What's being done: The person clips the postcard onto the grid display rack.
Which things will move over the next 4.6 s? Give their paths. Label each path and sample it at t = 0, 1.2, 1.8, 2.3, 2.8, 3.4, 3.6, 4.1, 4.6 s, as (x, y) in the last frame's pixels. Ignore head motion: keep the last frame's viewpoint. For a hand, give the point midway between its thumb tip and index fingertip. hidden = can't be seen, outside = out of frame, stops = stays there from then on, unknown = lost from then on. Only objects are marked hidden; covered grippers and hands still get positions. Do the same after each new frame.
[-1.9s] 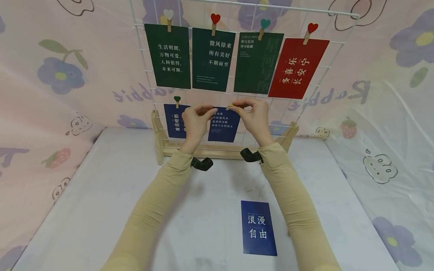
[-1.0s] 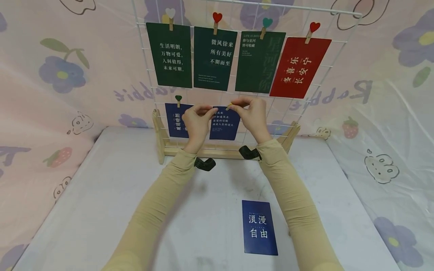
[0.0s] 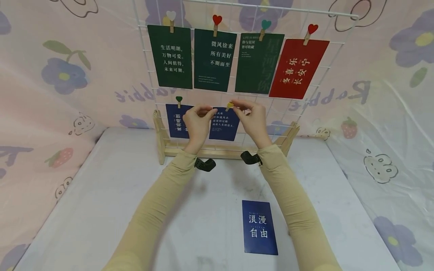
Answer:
left hand: (216, 107) (212, 110) (215, 122) (220, 140) (225, 155) (234, 174) (237, 177) (243, 186) (244, 191)
right hand: (235, 103) (245, 107) (249, 120) (263, 131) (279, 149) (291, 171) (292, 177) (294, 193) (294, 205)

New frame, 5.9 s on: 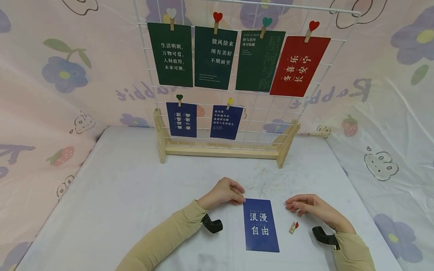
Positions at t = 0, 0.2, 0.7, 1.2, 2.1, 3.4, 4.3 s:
blue postcard with four large characters: (260, 224) (260, 224) (260, 224) (261, 225) (256, 214) (255, 209) (255, 209)
left hand: (247, 199) (247, 200) (246, 202) (247, 204) (244, 195) (243, 190) (243, 190)
right hand: (293, 204) (293, 204) (293, 204) (293, 204) (296, 207) (298, 223) (299, 224)

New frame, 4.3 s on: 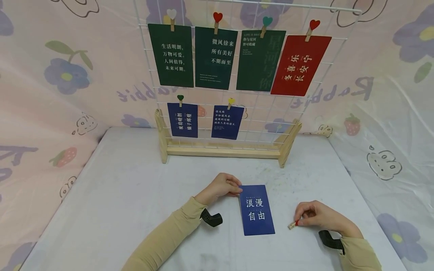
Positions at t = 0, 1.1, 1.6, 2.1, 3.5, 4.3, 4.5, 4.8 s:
blue postcard with four large characters: (256, 209) (249, 195) (243, 182) (240, 171) (252, 150) (259, 137) (259, 133) (260, 130)
red heart clothespin: (294, 224) (284, 197) (277, 182) (271, 170) (265, 144) (271, 123) (273, 118) (273, 113)
left hand: (244, 190) (238, 176) (235, 164) (232, 153) (243, 135) (250, 122) (252, 118) (252, 116)
right hand: (301, 223) (291, 199) (283, 181) (275, 169) (271, 141) (279, 121) (280, 115) (280, 110)

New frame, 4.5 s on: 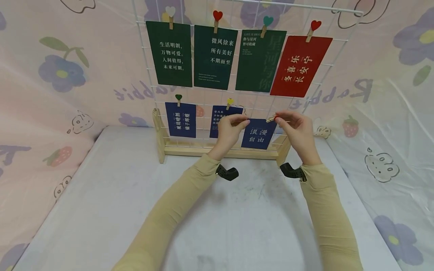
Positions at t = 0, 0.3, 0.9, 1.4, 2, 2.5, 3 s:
blue postcard with four large characters: (258, 134) (259, 131) (258, 128) stops
red heart clothespin: (272, 119) (272, 114) (271, 111) (268, 109) (265, 109) stops
left hand: (251, 119) (252, 117) (252, 112) (253, 110) (253, 108) (252, 110) (251, 112)
right hand: (279, 116) (279, 111) (279, 107) (277, 105) (271, 104) stops

